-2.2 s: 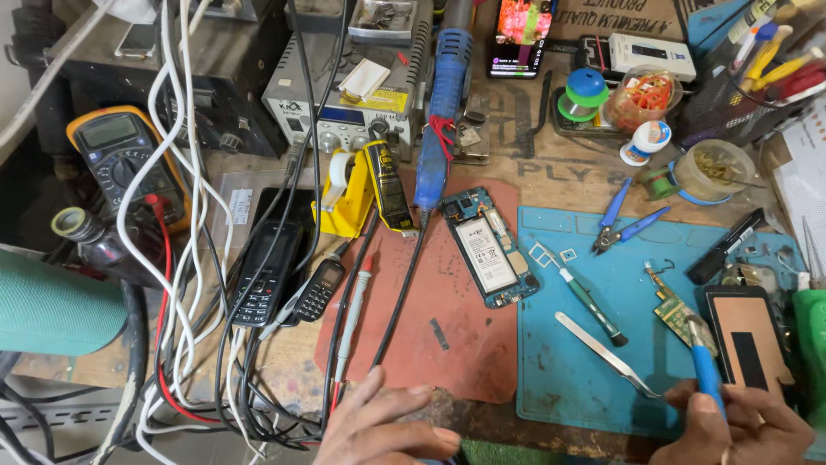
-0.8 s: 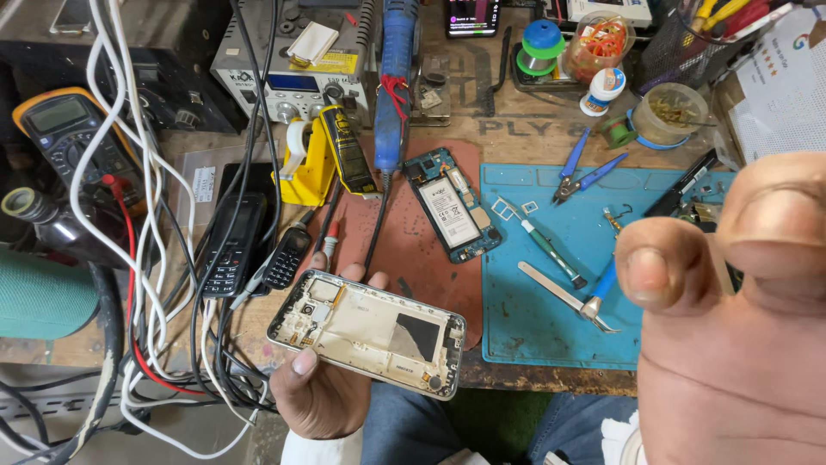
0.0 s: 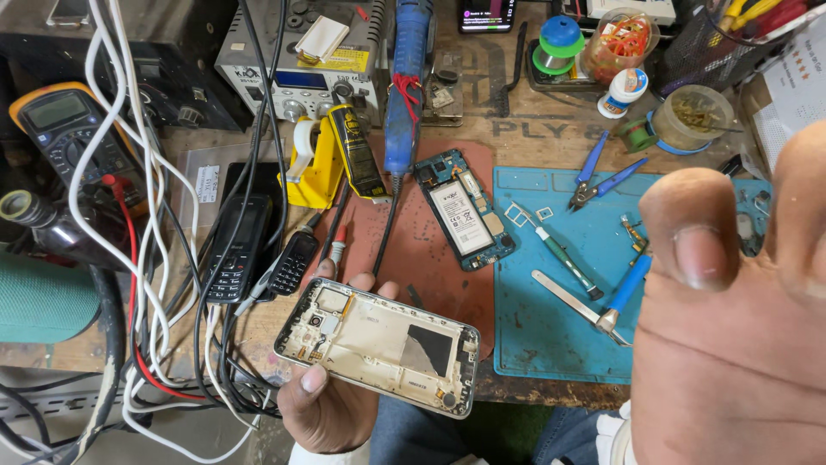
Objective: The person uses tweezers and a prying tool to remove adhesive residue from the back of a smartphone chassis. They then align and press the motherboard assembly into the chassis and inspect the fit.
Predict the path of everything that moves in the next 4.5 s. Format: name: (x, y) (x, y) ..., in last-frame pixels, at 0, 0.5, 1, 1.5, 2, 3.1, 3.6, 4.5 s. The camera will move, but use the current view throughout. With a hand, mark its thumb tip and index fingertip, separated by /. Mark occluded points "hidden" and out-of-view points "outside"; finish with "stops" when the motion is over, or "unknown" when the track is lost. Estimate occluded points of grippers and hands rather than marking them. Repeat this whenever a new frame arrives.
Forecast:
gold phone back housing: (377, 347) (382, 339) (375, 340) (380, 335) (387, 325) (436, 309) (443, 286) (434, 309)
phone motherboard assembly with battery: (463, 209) (463, 209) (463, 209) (460, 205) (472, 214) (500, 273) (508, 279) (507, 287)
left hand: (315, 368)/(328, 272) (322, 362)/(330, 265) (313, 353)/(309, 259) (317, 338)/(311, 258) (313, 316)/(337, 255) (435, 288)/(418, 242) (419, 275)/(386, 233) (382, 303)/(423, 264)
right hand: (825, 356)/(739, 199) outside/(724, 215) (497, 236)/(527, 200) (457, 249)/(507, 198) (497, 225)/(492, 213) (527, 305)/(521, 257) (534, 317)/(533, 262) (519, 324)/(537, 267)

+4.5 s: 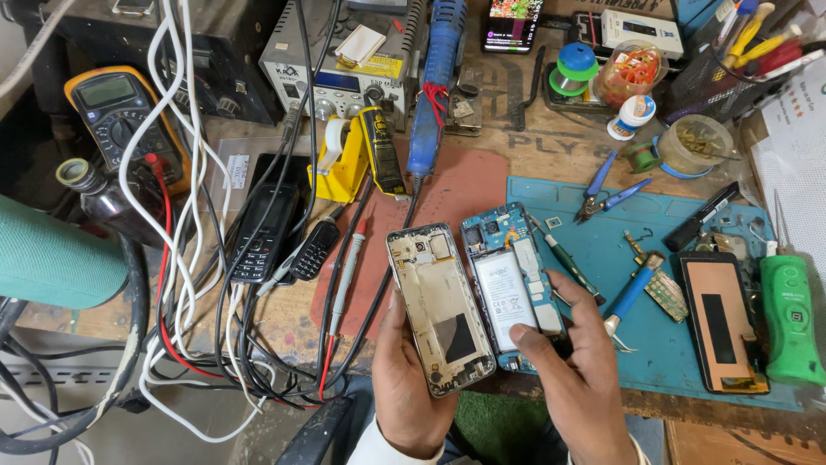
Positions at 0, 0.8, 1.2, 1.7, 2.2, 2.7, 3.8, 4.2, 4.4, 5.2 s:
gold phone back housing: (440, 309) (455, 324) (456, 324) (438, 314) (487, 340) (496, 341) (430, 305) (454, 287) (458, 292) (504, 300)
phone motherboard assembly with battery: (514, 288) (519, 293) (492, 298) (450, 296) (484, 336) (492, 342) (429, 299) (452, 297) (458, 299) (504, 314)
left hand: (390, 299)/(432, 265) (414, 316)/(427, 267) (441, 316)/(424, 265) (434, 317)/(422, 264) (459, 320)/(468, 287) (476, 334)/(481, 314) (401, 297)/(399, 274) (424, 306)/(394, 270) (437, 309)/(428, 280) (453, 325)/(452, 304)
right hand: (520, 329)/(540, 276) (530, 343)/(550, 288) (507, 347)/(520, 288) (473, 363)/(469, 313) (512, 276)/(499, 264) (508, 295)/(504, 267) (511, 345)/(496, 327) (531, 304)/(520, 276) (527, 307)/(518, 273) (572, 324)/(564, 287)

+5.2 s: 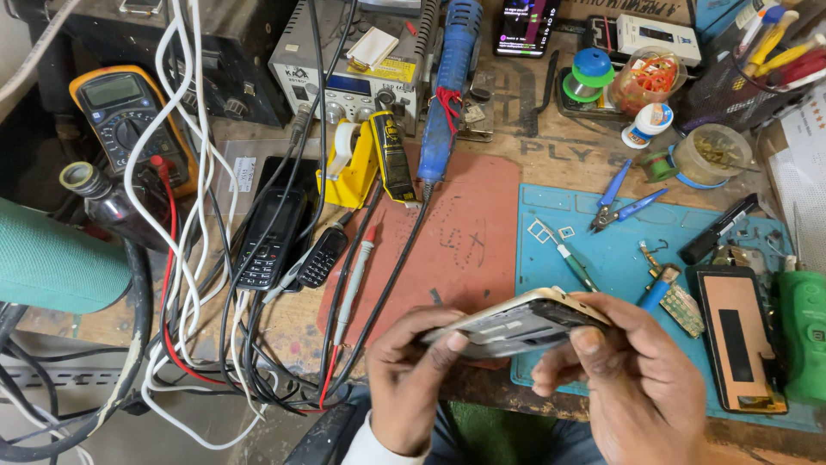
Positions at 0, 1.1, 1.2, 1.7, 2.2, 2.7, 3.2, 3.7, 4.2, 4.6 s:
gold phone back housing: (514, 310) (525, 337) (525, 329) (542, 258) (468, 292) (456, 288) (476, 277) (468, 278) (457, 274) (456, 272)
phone motherboard assembly with battery: (516, 329) (528, 345) (528, 338) (541, 278) (517, 279) (494, 280) (470, 281) (465, 283) hidden hidden
left hand: (460, 335)/(460, 314) (510, 353)/(512, 317) (509, 344)/(507, 305) (460, 300)/(457, 269) (402, 269)/(466, 226) (424, 267)/(432, 227) (507, 333)/(427, 222) (497, 333)/(412, 223) (474, 314)/(412, 225) (472, 313)/(412, 222)
right hand: (583, 337)/(575, 299) (563, 359)/(552, 317) (560, 347)/(551, 307) (653, 301)/(631, 274) (506, 378)/(511, 350) (505, 361)/(507, 322) (532, 350)/(537, 311) (523, 350)/(528, 313) (515, 341)/(518, 303) (507, 340)/(512, 309)

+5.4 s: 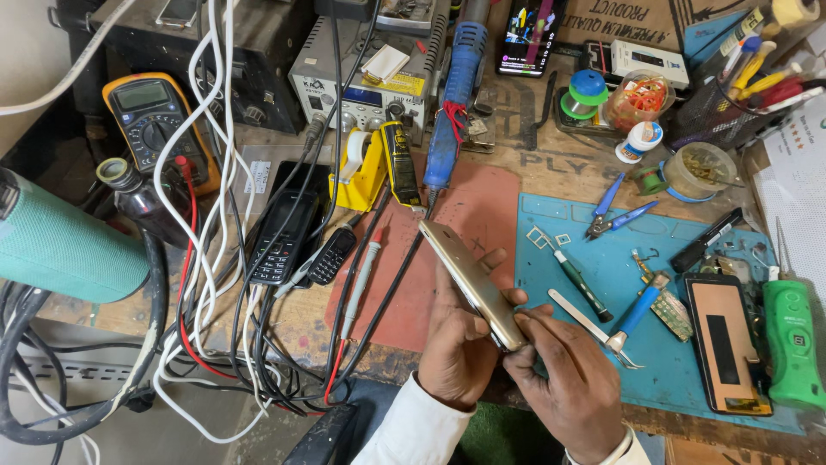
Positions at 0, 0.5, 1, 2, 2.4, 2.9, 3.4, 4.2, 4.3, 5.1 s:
gold phone back housing: (472, 285) (478, 288) (493, 300) (459, 282) (469, 285) (479, 283) (486, 284) stops
curved metal tweezers: (592, 328) (592, 328) (592, 328) (592, 328) (592, 328) (592, 328) (592, 328) (595, 377) (597, 374) (495, 346)
left hand: (482, 330)/(462, 238) (469, 319)/(481, 249) (463, 316)/(505, 274) (482, 308)/(419, 280) (425, 274)/(402, 261) (412, 259)/(406, 256) (420, 263)/(405, 261) (426, 262)/(411, 263) stops
right hand: (525, 337)/(529, 314) (532, 346)/(527, 324) (545, 357)/(536, 338) (517, 312)/(521, 277) (526, 310)/(517, 290) (567, 304)/(567, 285) (654, 344)/(643, 315) (613, 419)/(612, 361) (604, 424)/(607, 356) (523, 388)/(505, 320)

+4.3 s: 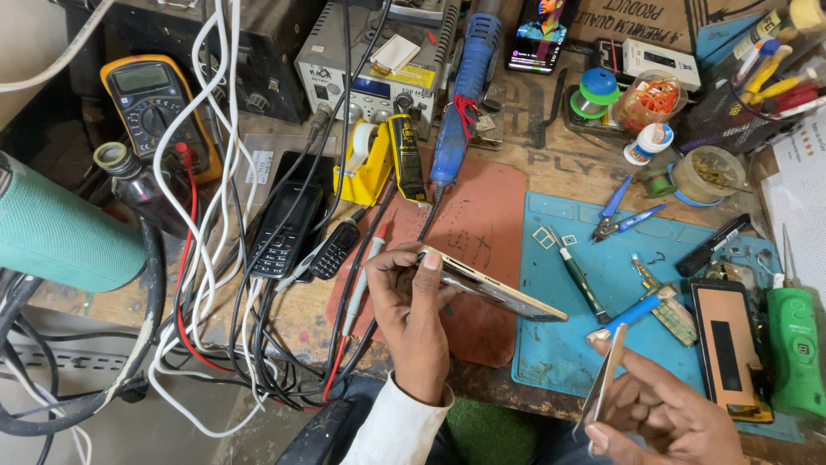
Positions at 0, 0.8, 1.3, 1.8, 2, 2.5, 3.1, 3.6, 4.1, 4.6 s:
curved metal tweezers: (603, 378) (522, 357) (521, 354) (506, 343) (503, 341) (500, 341) (525, 351) (547, 364) (552, 366) (588, 354)
right hand: (600, 426)/(605, 357) (524, 389)/(507, 320) (493, 341)/(512, 319) (485, 323)/(488, 310) (484, 326)/(489, 311) (484, 324)/(490, 307) (518, 339)/(531, 317) (539, 360)/(551, 342) (541, 359)/(547, 343) (554, 348)/(561, 327)

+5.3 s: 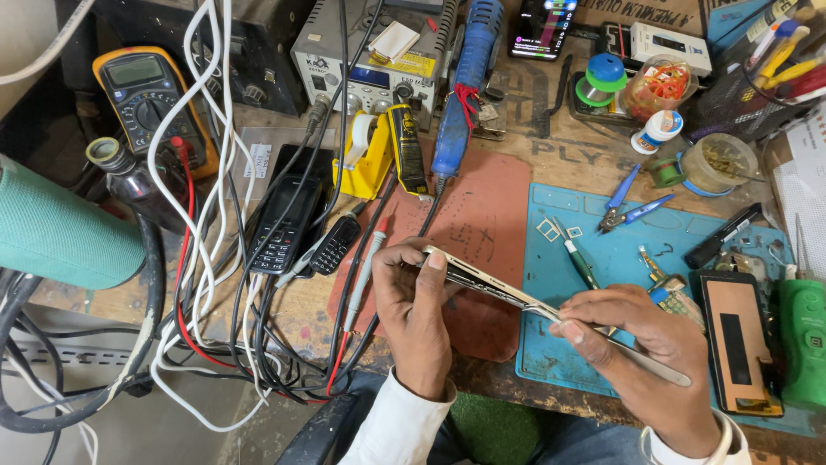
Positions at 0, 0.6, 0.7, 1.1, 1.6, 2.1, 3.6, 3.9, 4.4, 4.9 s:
gold phone back housing: (494, 282) (499, 300) (506, 307) (493, 302) (497, 299) (538, 265) (512, 269) (526, 275) (500, 290) (487, 301)
phone motherboard assembly with battery: (490, 292) (493, 312) (494, 320) (456, 324) (454, 324) (474, 331) (503, 348) (508, 347) (475, 334) (474, 335)
curved metal tweezers: (612, 345) (617, 330) (604, 332) (578, 339) (577, 349) (617, 324) (594, 273) (603, 270) (604, 272) (594, 274)
left hand: (434, 259)/(418, 261) (437, 276)/(418, 271) (444, 281)/(422, 273) (396, 303)/(438, 247) (387, 314)/(413, 254) (390, 303)/(452, 255) (430, 307)/(486, 277) (433, 303)/(491, 272) (412, 297)/(473, 251) (416, 293)/(475, 246)
right hand: (570, 339)/(571, 320) (577, 338)/(576, 322) (556, 348)/(565, 329) (506, 363)/(541, 328) (502, 365)/(544, 327) (567, 318)/(576, 302) (578, 305)/(532, 303) (593, 303)/(549, 285) (524, 353)/(514, 292) (513, 363)/(493, 307)

